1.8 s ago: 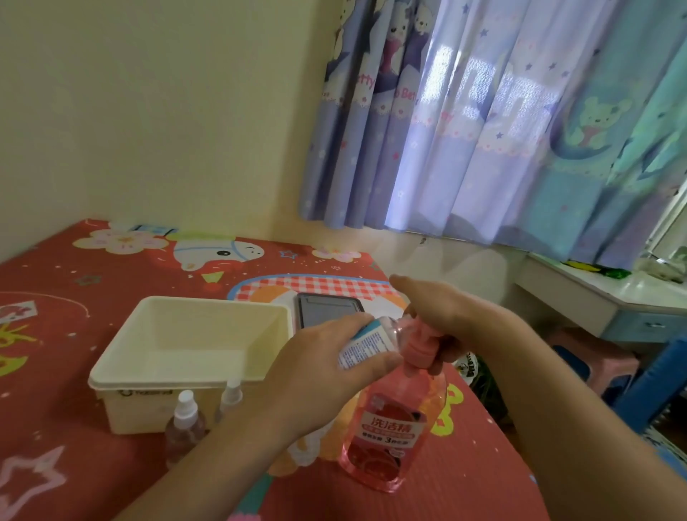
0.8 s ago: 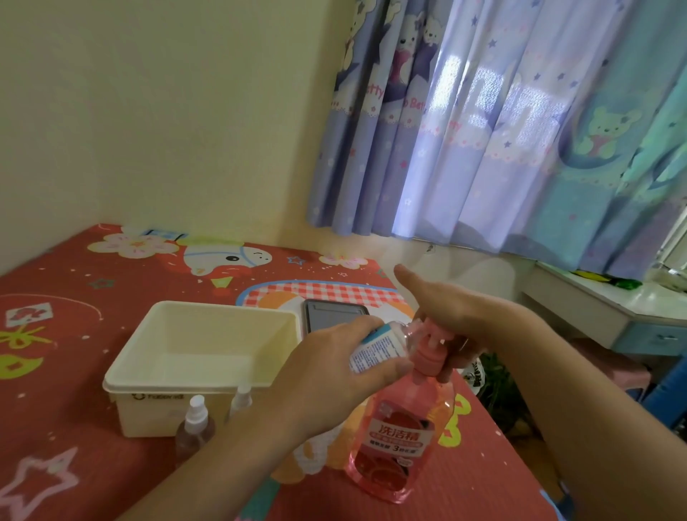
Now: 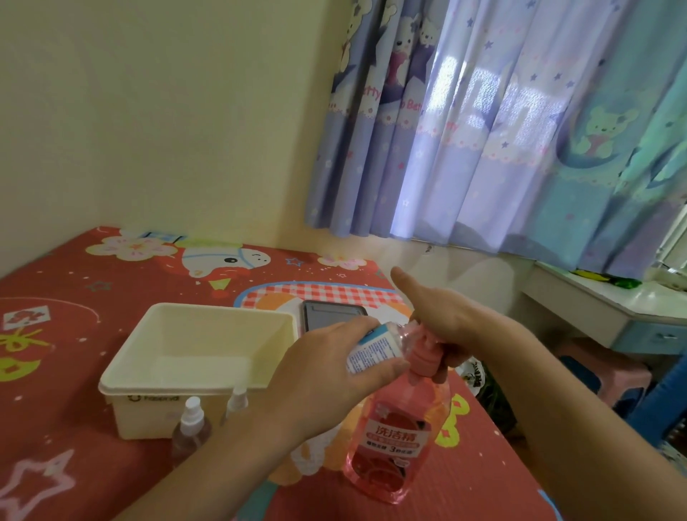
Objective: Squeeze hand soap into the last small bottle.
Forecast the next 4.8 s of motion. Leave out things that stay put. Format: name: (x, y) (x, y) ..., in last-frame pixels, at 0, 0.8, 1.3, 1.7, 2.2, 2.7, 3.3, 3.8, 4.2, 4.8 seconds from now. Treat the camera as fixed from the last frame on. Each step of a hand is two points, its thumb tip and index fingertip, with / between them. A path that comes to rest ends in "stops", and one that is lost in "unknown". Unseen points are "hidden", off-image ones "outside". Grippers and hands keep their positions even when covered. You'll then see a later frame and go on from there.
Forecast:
left hand: (407, 359)/(388, 327) (405, 368)/(372, 348) (408, 364)/(385, 340) (409, 367)/(387, 327) (402, 368)/(377, 346) (398, 371)/(385, 333) (398, 363)/(384, 322) (397, 368)/(382, 323) (400, 366)/(383, 322) (402, 372)/(366, 349)
right hand: (392, 266)/(408, 326) (393, 278)/(411, 323) (388, 274)/(406, 326) (391, 268)/(413, 328) (402, 284)/(403, 305) (396, 285)/(406, 320) (397, 278)/(405, 315) (410, 296)/(408, 311) (393, 282)/(414, 327) (388, 286)/(402, 315)

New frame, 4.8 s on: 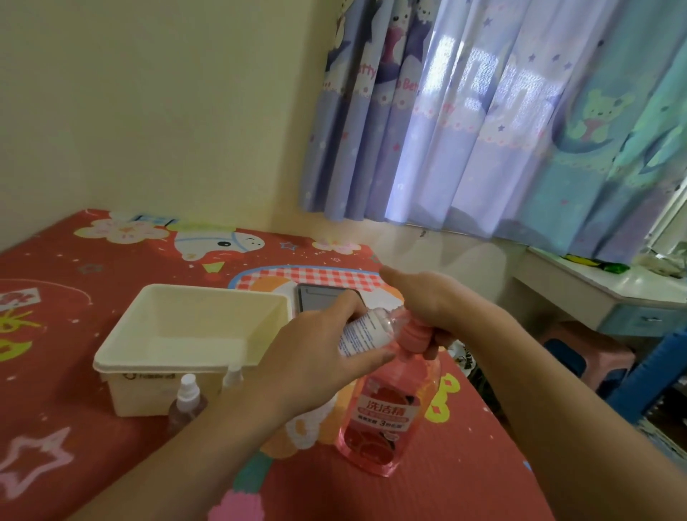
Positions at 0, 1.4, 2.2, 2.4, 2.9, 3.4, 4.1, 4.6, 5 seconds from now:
left hand: (395, 347)/(360, 326) (391, 342)/(376, 301) (391, 343)/(372, 300) (394, 333)/(376, 293) (393, 340)/(373, 301) (394, 332)/(378, 300) (393, 332)/(378, 302) (390, 340)/(375, 314) (393, 339)/(376, 309)
right hand: (382, 265)/(396, 295) (388, 262)/(400, 304) (399, 264)/(401, 291) (387, 248)/(403, 292) (398, 268)/(404, 300) (389, 253)/(405, 300) (386, 257)/(401, 296) (405, 272)/(401, 295) (388, 257)/(404, 303)

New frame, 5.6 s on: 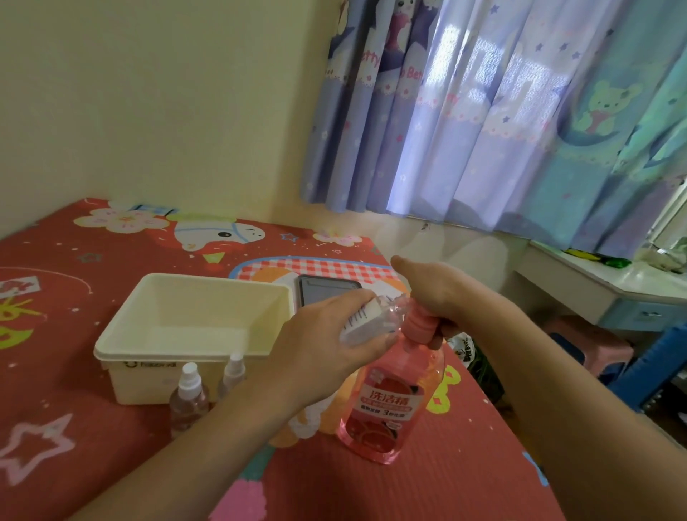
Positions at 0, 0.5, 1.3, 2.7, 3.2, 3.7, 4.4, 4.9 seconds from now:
right hand: (395, 254)/(406, 295) (394, 244)/(411, 294) (391, 239)/(406, 292) (396, 250)/(414, 296) (397, 252)/(409, 294) (407, 273)/(403, 282) (407, 273)/(412, 297) (403, 232)/(413, 289)

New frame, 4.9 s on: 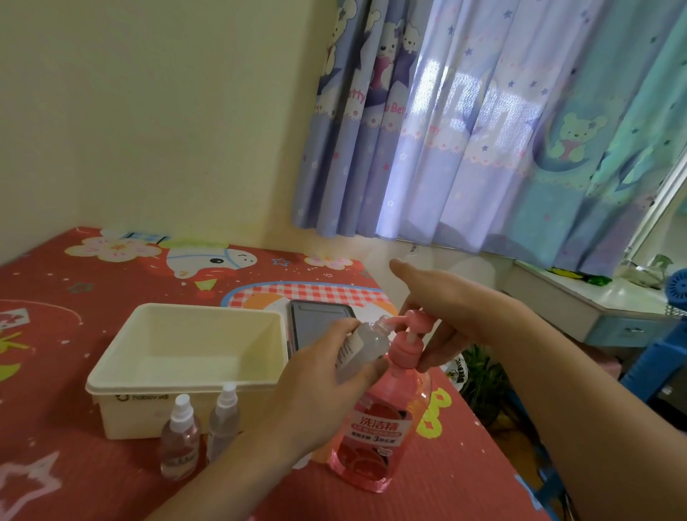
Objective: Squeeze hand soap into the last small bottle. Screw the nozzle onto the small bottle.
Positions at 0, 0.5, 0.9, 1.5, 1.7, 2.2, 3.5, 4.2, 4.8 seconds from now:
small clear labeled bottle: (359, 352) (353, 354) (328, 347) (318, 341) (309, 336) (266, 333) (178, 336) (197, 351) (207, 356)
pink pump soap bottle: (381, 421) (380, 421) (419, 393) (423, 392) (407, 396) stops
white spray nozzle with tube: hidden hidden hidden hidden hidden hidden hidden (326, 233) (262, 212)
left hand: (391, 357)/(373, 326) (383, 358)/(362, 342) (354, 351)/(336, 336) (344, 345)/(328, 330) (334, 343)/(319, 320) (292, 338)/(283, 310) (203, 335)/(197, 313) (222, 352)/(218, 332) (235, 359)/(230, 332)
right hand: (388, 261)/(400, 314) (401, 368)/(407, 349) (439, 351)/(444, 329) (425, 306)/(444, 287) (414, 277)/(413, 275) (346, 329)/(348, 345) (298, 370)/(306, 386) (331, 215)/(324, 224) (271, 193)/(265, 196)

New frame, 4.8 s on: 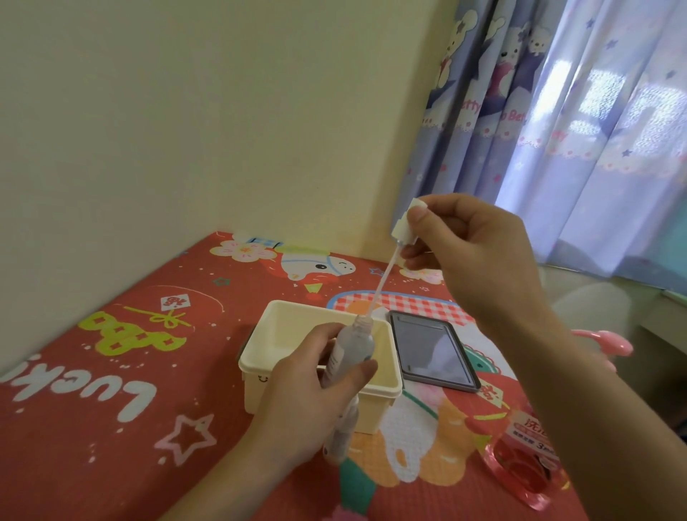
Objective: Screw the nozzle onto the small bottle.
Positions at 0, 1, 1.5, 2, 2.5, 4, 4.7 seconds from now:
small clear labeled bottle: (348, 354) (345, 353) (350, 367) (353, 368) (360, 371) (352, 360) (315, 352)
white spray nozzle with tube: (407, 226) (367, 309) (370, 324) (377, 324) (386, 340) (379, 318) (342, 310)
left hand: (374, 361)/(365, 335) (372, 355)/(362, 332) (371, 373)/(368, 336) (372, 375)/(373, 339) (386, 380)/(379, 336) (382, 368)/(370, 329) (345, 355)/(337, 329)
right hand: (419, 208)/(409, 210) (370, 304)/(356, 291) (376, 316)/(351, 309) (364, 334)/(356, 317) (348, 311)/(399, 334) (355, 326)/(379, 331) (323, 317)/(334, 319)

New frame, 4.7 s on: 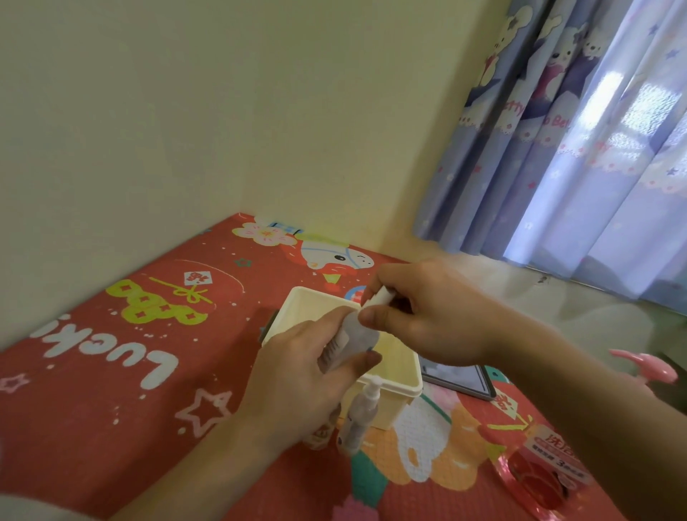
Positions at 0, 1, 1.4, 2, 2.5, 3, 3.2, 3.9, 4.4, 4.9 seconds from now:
small clear labeled bottle: (347, 343) (274, 387) (279, 395) (284, 366) (321, 293) (317, 300) (305, 316) (288, 336) stops
white spray nozzle with tube: (377, 303) (295, 348) (293, 364) (299, 311) (334, 256) (334, 258) (322, 274) (297, 315) (294, 324) (293, 323)
left hand: (378, 349)/(369, 322) (298, 400)/(294, 361) (298, 411)/(293, 375) (303, 366)/(292, 328) (333, 315)/(321, 273) (281, 289)/(275, 304) (285, 306)/(276, 317) stops
right hand: (358, 308)/(367, 311) (276, 350)/(283, 337) (276, 364)/(285, 349) (311, 298)/(312, 304) (304, 286)/(322, 282) (317, 285)/(325, 290) (306, 304)/(317, 313) (290, 342)/(296, 348) (288, 344)/(295, 353) (289, 336)/(298, 357)

